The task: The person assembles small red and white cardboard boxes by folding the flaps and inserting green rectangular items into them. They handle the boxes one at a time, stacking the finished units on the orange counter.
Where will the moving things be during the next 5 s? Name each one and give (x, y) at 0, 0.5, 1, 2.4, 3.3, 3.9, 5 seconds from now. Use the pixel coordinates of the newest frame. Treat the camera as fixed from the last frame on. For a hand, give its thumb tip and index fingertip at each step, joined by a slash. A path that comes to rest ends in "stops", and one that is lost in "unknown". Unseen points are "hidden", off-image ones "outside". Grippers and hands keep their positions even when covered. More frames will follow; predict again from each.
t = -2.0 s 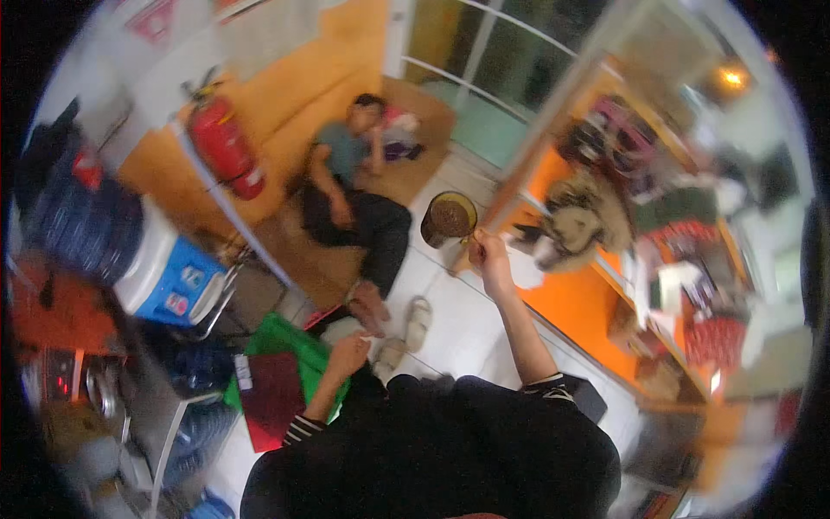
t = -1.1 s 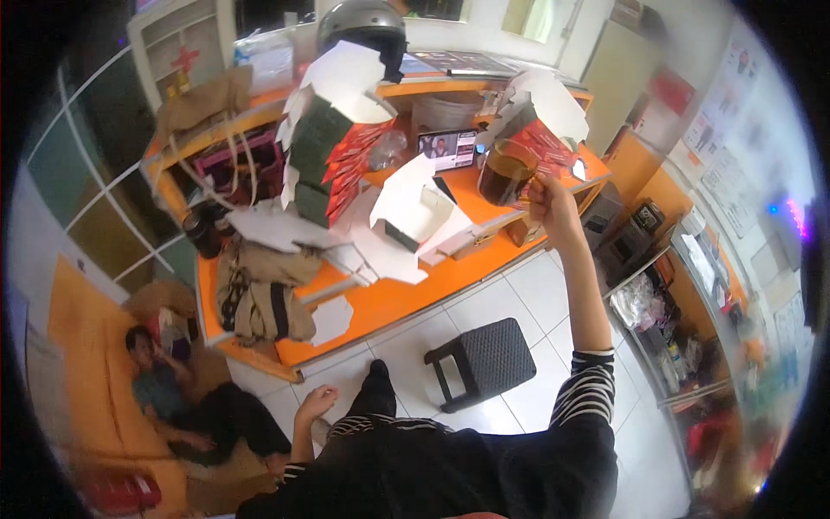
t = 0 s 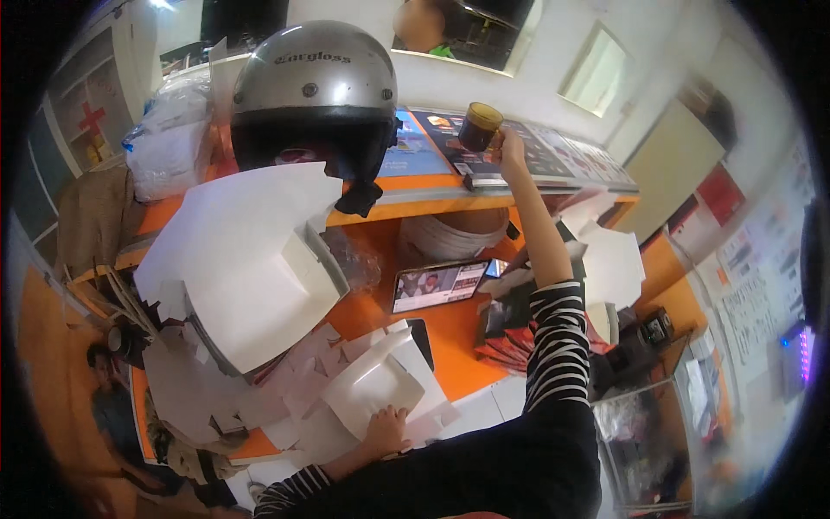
amber glass mug of coffee: (480, 127) (457, 126) (471, 136) (471, 136) hidden hidden hidden
red and white cardboard box: (377, 388) (374, 393) (367, 401) (384, 410) (360, 476) (357, 502) (298, 437)
stack of flat cardboard box blanks: (421, 409) (421, 409) (421, 409) (421, 409) (421, 409) (421, 409) (387, 401)
left hand: (410, 433)/(403, 416) (394, 428)/(391, 424) (353, 428)/(344, 423) (372, 420)/(366, 407) (320, 461)/(328, 450) (307, 499)/(291, 469) (268, 468)/(225, 451)
right hand: (499, 126)/(499, 136) (476, 123)/(474, 133) (488, 239)/(483, 227) (399, 449)/(385, 408) (451, 492)/(446, 470) (381, 453)/(368, 450) (437, 428)/(419, 420)

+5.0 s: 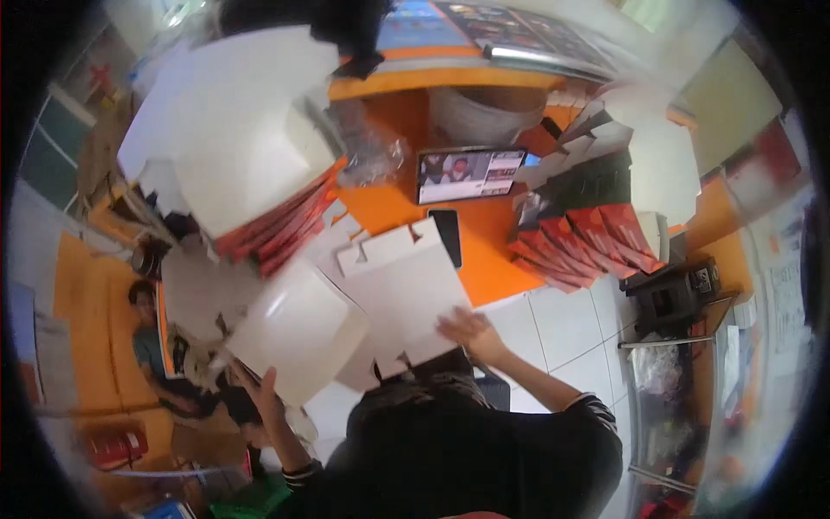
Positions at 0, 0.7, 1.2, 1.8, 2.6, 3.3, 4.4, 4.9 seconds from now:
red and white cardboard box: (297, 332) (333, 264) (343, 287) (381, 270) stops
stack of flat cardboard box blanks: (402, 298) (421, 300) (463, 403) (482, 422) (458, 385) stops
red and white cardboard box: hidden hidden hidden hidden (459, 387) (441, 395) (439, 395) (433, 378)
left hand: (267, 368)/(231, 352) (299, 302)/(292, 288) (301, 338)/(293, 309) (406, 354)/(378, 336) (458, 394)/(455, 393) (434, 395)/(428, 398) (434, 397)/(426, 388) (434, 406)/(405, 396)
right hand: (460, 338)/(440, 327) (455, 339)/(437, 335) (476, 402)/(472, 406) (505, 402)/(494, 403) (512, 392)/(494, 381) (449, 388)/(447, 379) (445, 389)/(445, 389) (450, 395)/(456, 354)

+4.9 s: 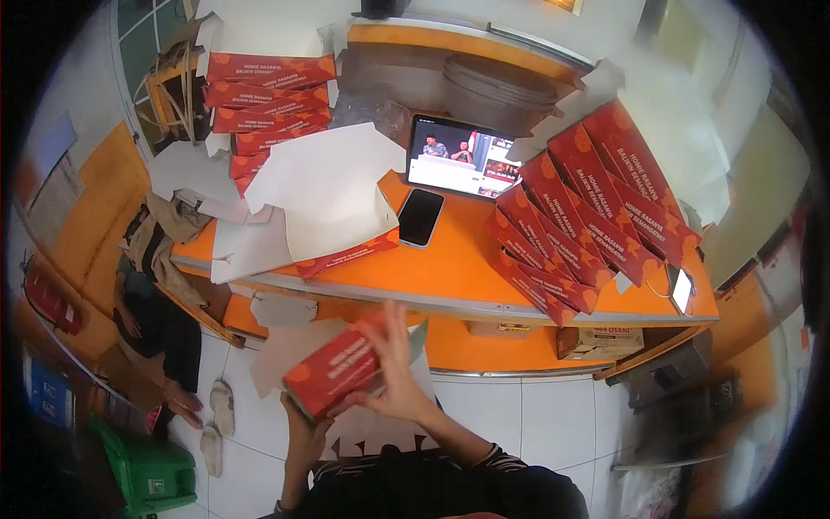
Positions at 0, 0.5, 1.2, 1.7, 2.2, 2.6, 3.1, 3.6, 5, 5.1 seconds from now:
red and white cardboard box: (337, 366) (346, 391) (347, 414) (354, 408) (345, 400) (344, 407) (326, 423) (348, 245) (324, 198) (324, 198)
left hand: (332, 418)/(301, 384) (325, 433)/(327, 413) (316, 426)/(313, 417) (336, 409)/(326, 399) (329, 411)/(324, 421) (318, 421)/(311, 436) (322, 446)/(313, 447) (277, 336)/(291, 326) (328, 403)/(334, 405) (322, 397)/(328, 401)
right hand: (344, 392)/(370, 324) (381, 415)/(381, 372) (362, 431)/(354, 405) (359, 417)/(347, 390) (363, 412)/(354, 386) (368, 398)/(376, 387) (351, 450)/(327, 406) (427, 329)/(464, 279) (390, 407)/(395, 396) (374, 409)/(381, 398)

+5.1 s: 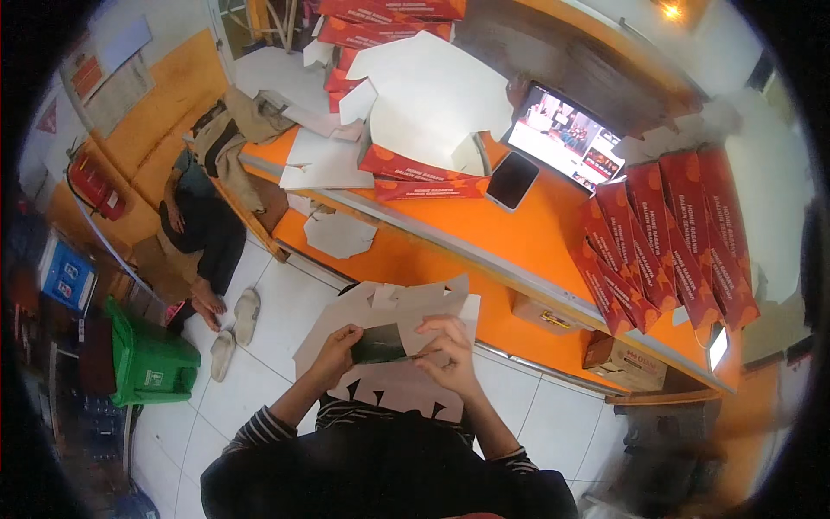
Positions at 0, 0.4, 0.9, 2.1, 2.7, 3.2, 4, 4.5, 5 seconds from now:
red and white cardboard box: (386, 337) (375, 343) (383, 329) (387, 312) (432, 339) (395, 352) (385, 345) (388, 344) (381, 356)
left hand: (362, 330)/(366, 336) (366, 330)/(362, 334) (324, 326)/(318, 311) (361, 378)/(355, 354) (366, 350)/(335, 301) (339, 362)/(341, 353) (358, 338)/(355, 354) (347, 344)/(334, 361) (357, 377)/(347, 374)
right hand: (414, 357)/(425, 349) (395, 335)/(404, 326) (404, 331)/(405, 339) (405, 345)/(476, 277) (399, 377)/(400, 355) (389, 360)/(389, 351) (384, 352)/(385, 323) (404, 342)/(416, 330) (396, 383)/(394, 342)

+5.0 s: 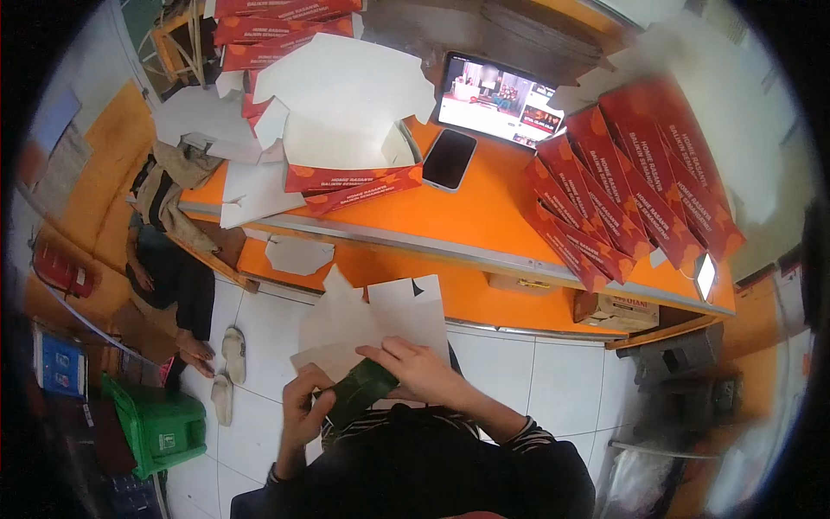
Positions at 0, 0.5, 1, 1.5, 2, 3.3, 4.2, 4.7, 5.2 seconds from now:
red and white cardboard box: (353, 374) (435, 194) (355, 111) stops
red and white cardboard box: hidden hidden hidden (388, 374) (358, 364) (358, 359) (362, 365) (364, 327) (370, 322)
left hand: (338, 398)/(329, 397) (322, 265)/(344, 257) (371, 213)/(379, 188) (401, 408)/(411, 386) (344, 353)/(348, 359) (324, 370)/(307, 356) (368, 390)/(344, 346) (358, 389)/(340, 360) (344, 361)/(295, 320)
right hand: (381, 392)/(367, 353) (465, 314)/(497, 279) (437, 400)/(434, 391) (429, 386)/(436, 377) (378, 379)/(382, 367) (385, 353)/(398, 360) (360, 364)/(366, 356) (393, 349)/(439, 283) (384, 372)/(379, 355)

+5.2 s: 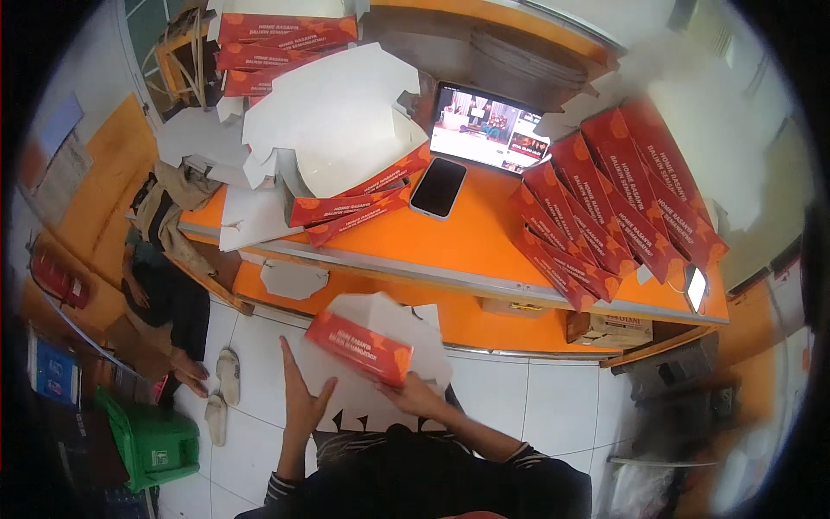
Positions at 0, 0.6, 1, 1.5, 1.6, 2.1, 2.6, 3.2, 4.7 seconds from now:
red and white cardboard box: (363, 346) (375, 371) (355, 388) (349, 381) (351, 383) (349, 389) (341, 401) (255, 154) (351, 125)
left hand: (338, 383)/(290, 343) (339, 410)/(331, 400) (356, 391)/(348, 379) (326, 381)/(327, 396) (330, 384)/(328, 399) (334, 396)/(323, 410) (326, 412)/(316, 416) (256, 256)/(275, 227) (371, 392)/(374, 384)
right hand: (378, 394)/(373, 378) (376, 392)/(375, 378) (372, 389)/(360, 360) (377, 386)/(371, 366) (365, 389)/(359, 366) (353, 394)/(349, 375) (369, 417)/(344, 383) (405, 367)/(409, 328) (428, 387)/(431, 381)

